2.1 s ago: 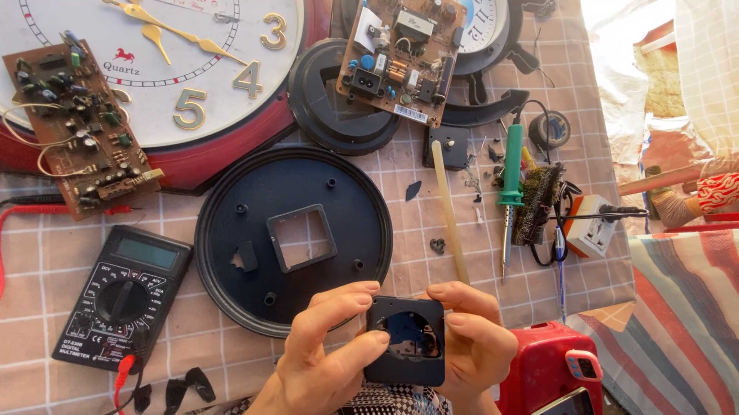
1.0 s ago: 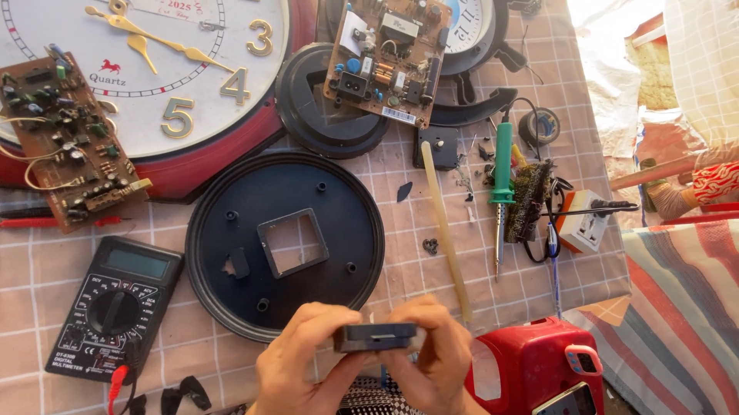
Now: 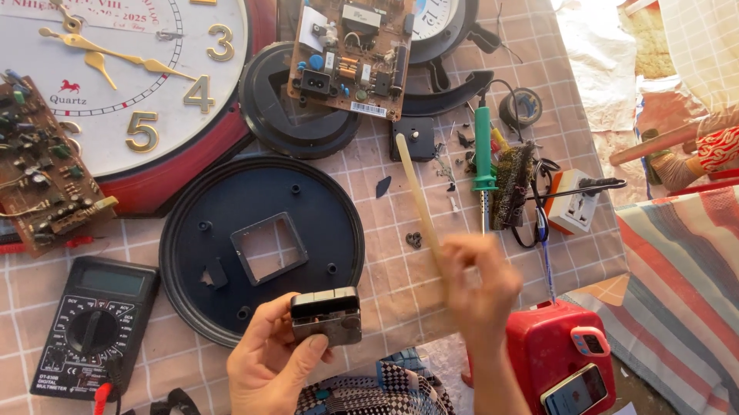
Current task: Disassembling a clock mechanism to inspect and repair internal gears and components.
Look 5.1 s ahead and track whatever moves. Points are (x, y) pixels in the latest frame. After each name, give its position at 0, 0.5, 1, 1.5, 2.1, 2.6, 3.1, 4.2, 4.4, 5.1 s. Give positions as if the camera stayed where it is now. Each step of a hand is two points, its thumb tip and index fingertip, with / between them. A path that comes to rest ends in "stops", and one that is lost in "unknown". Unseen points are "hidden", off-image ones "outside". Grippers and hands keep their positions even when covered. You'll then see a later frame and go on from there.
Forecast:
black square clock mechanism: (327, 318) (363, 357) (373, 372) (371, 376) (376, 373) (374, 371) (375, 371) (373, 379) (371, 375) (360, 370)
small white plastic gear: (454, 205) (455, 206) (390, 327) (378, 338) (372, 339) (377, 337) (374, 338) (361, 361) (358, 354) (351, 345)
left hand: (324, 336)/(306, 297) (367, 383)/(362, 372) (331, 368)/(374, 387) (344, 374)/(367, 392) (351, 371)/(371, 388) (341, 368)/(370, 389) (347, 368)/(370, 387) (355, 373)/(373, 389) (349, 373)/(371, 385) (339, 401)/(346, 373)
right hand: (442, 253)/(438, 247) (457, 215)/(452, 192) (402, 313)/(399, 315) (388, 314)/(385, 323) (385, 315)/(379, 322) (390, 319)/(387, 321) (387, 319)/(383, 322) (368, 345)/(360, 345) (375, 336)/(354, 330) (374, 326)/(343, 318)

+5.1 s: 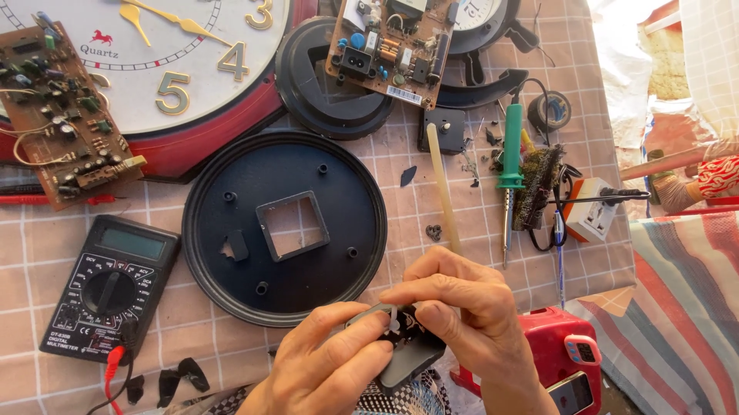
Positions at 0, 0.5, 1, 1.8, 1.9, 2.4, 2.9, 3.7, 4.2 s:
black square clock mechanism: (401, 345) (387, 333) (361, 353) (372, 376) (374, 377) outside outside outside outside
small white plastic gear: (394, 319) (387, 304) (363, 327) (375, 355) (376, 358) (331, 401) (349, 405) (384, 414) hidden
left hand: (378, 374)/(383, 347) (380, 343)/(369, 318) (366, 361)/(360, 340) (386, 375)/(371, 368) (383, 376)/(371, 372) (358, 407)/(341, 409) outside outside outside
right hand: (422, 302)/(383, 293) (395, 333)/(394, 305) (366, 355)/(369, 336) (378, 394)/(389, 370) (378, 397)/(389, 371) outside/(356, 413) outside (404, 414)/(378, 389) (379, 410)/(377, 395)

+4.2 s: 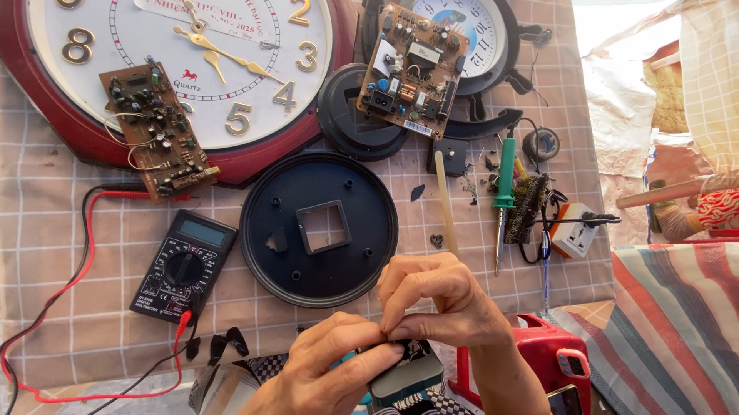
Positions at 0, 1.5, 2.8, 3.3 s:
black square clock mechanism: (403, 369) (348, 285) (336, 225) (320, 229)
left hand: (383, 356)/(400, 347) (356, 302)/(355, 288) (282, 231)/(282, 222) (290, 230)/(291, 216)
right hand: (389, 333)/(388, 328) (361, 296)/(358, 276) (349, 224)/(354, 198) (338, 223)/(345, 206)

